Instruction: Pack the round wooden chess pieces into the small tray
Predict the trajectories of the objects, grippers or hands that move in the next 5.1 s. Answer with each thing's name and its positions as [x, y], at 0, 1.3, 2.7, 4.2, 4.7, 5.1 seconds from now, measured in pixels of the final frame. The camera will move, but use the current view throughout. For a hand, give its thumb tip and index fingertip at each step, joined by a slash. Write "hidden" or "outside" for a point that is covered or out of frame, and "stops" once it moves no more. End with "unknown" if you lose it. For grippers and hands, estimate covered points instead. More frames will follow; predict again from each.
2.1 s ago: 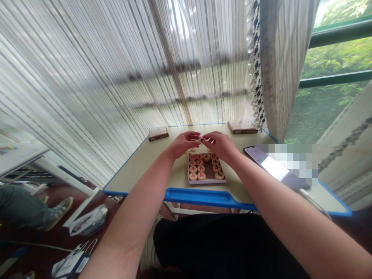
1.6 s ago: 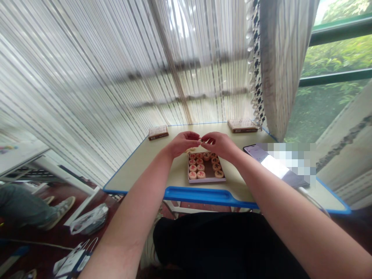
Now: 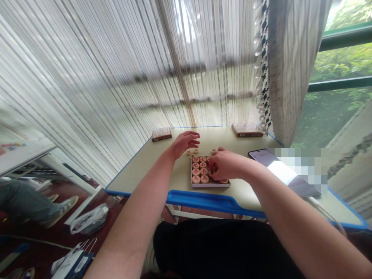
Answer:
round wooden chess piece: [196, 152] [196, 152] [197, 150] [197, 149] [198, 145] [207, 144]
left hand: [198, 137]/[198, 136] [197, 135]/[198, 135] [200, 150]/[198, 149] [200, 151]/[198, 149] [200, 146]/[199, 142] [206, 146]/[205, 143]
right hand: [214, 176]/[214, 172] [213, 168]/[212, 166] [214, 160]/[209, 156] [212, 167]/[208, 163] [213, 164]/[207, 162] [211, 145]/[210, 142]

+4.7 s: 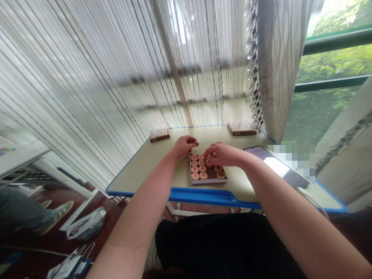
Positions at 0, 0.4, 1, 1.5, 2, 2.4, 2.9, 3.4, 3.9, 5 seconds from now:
round wooden chess piece: [196, 144] [204, 142] [206, 143] [209, 157] [210, 170] stops
left hand: [198, 145]/[197, 141] [204, 145]/[203, 142] [205, 143]/[205, 139] [197, 143]/[194, 142] [194, 150]/[194, 147] [195, 150]/[193, 147] [198, 149]/[193, 148] [196, 150]/[193, 148] [192, 151]/[192, 148] [195, 147]/[193, 145]
right hand: [211, 161]/[205, 160] [209, 143]/[207, 141] [207, 144]/[206, 141] [211, 158]/[209, 156] [215, 174]/[212, 171] [212, 173]/[210, 170] [214, 175]/[214, 173] [213, 172]/[213, 173] [213, 172]/[212, 172] [211, 147]/[210, 147]

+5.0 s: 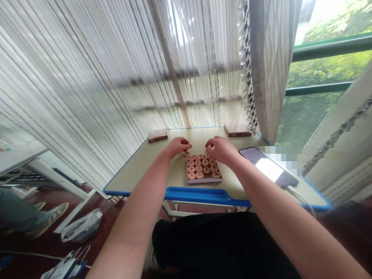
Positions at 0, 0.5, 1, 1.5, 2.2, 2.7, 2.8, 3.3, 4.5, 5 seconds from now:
round wooden chess piece: [189, 146] [198, 144] [200, 142] [200, 145] [202, 148] [206, 168] stops
round wooden chess piece: hidden hidden hidden hidden hidden [186, 154] [186, 154] [187, 153] [198, 144] [205, 143]
left hand: [192, 147]/[190, 145] [197, 145]/[198, 143] [198, 145]/[200, 145] [199, 146]/[199, 145] [196, 139]/[197, 140] [189, 145]/[186, 145] [189, 144]/[186, 145] [189, 152]/[189, 150] [197, 145]/[196, 142] [192, 139]/[193, 136]
right hand: [207, 148]/[206, 148] [201, 147]/[198, 142] [201, 146]/[202, 141] [201, 146]/[201, 144] [202, 150]/[203, 147] [208, 172]/[210, 167] [208, 172]/[210, 167] [208, 170]/[208, 164] [200, 148]/[199, 144] [207, 148]/[207, 144]

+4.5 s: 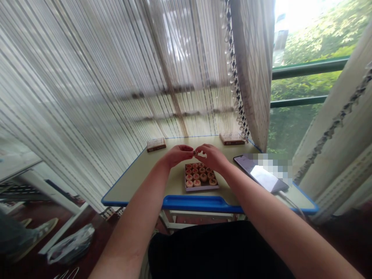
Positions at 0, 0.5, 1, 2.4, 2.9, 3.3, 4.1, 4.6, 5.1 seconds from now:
round wooden chess piece: [195, 153] [202, 151] [205, 182] [205, 184] [205, 183] [205, 183] [206, 183] [206, 183] hidden
round wooden chess piece: [204, 159] [204, 159] [204, 159] [204, 159] [204, 159] [204, 159] [204, 160] [208, 158] [206, 175]
left hand: [194, 153]/[193, 150] [189, 148]/[190, 145] [188, 153]/[188, 149] [189, 154]/[188, 152] [189, 154]/[188, 152] [188, 154]/[189, 153] [186, 152]/[187, 150] [186, 155]/[186, 151] [187, 156]/[186, 152]
right hand: [197, 156]/[196, 152] [203, 156]/[203, 152] [206, 185]/[206, 180] [203, 195]/[201, 186] [205, 193]/[201, 187] [206, 192]/[203, 188] [210, 160]/[203, 161] [207, 158]/[207, 157] [207, 176]/[205, 171]

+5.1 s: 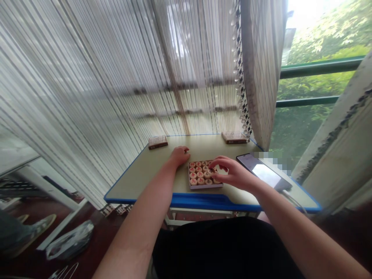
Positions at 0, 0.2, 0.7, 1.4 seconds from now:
right hand: [213, 174]/[210, 169] [213, 183]/[210, 176] [215, 183]/[211, 172] [213, 177]/[208, 176]

